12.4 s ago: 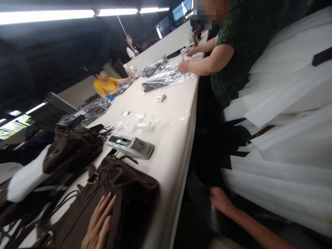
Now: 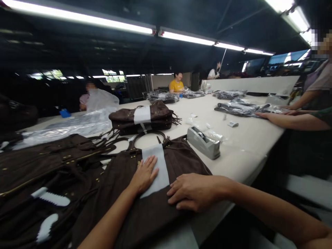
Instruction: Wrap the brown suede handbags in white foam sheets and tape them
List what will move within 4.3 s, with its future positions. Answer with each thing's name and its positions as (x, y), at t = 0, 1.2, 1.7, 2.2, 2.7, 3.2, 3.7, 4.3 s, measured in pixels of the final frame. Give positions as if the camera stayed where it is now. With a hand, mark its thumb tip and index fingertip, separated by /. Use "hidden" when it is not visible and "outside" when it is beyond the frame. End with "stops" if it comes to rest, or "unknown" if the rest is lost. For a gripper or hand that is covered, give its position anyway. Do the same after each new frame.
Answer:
brown suede handbag: (148, 190) hidden (151, 171) stops
white foam sheet: (155, 169) (168, 174) (161, 177) (155, 181) (152, 178) (156, 176) (154, 175) (158, 178)
right hand: (177, 208)/(166, 209) (181, 200)/(178, 197) unknown

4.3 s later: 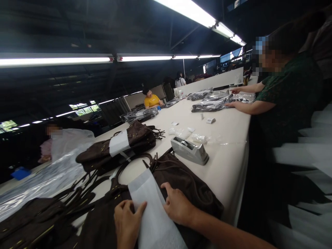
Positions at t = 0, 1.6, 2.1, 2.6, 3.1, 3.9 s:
white foam sheet: (153, 214) hidden hidden (150, 196) (154, 208) (152, 209)
strip of clear tape: hidden (190, 142) (204, 147) (194, 156) (141, 185) (143, 192)
right hand: (167, 207)/(160, 188) (192, 145)/(194, 146) (204, 148)/(207, 152) (194, 158)/(196, 164) (141, 183)/(139, 186) (146, 194)/(150, 194)

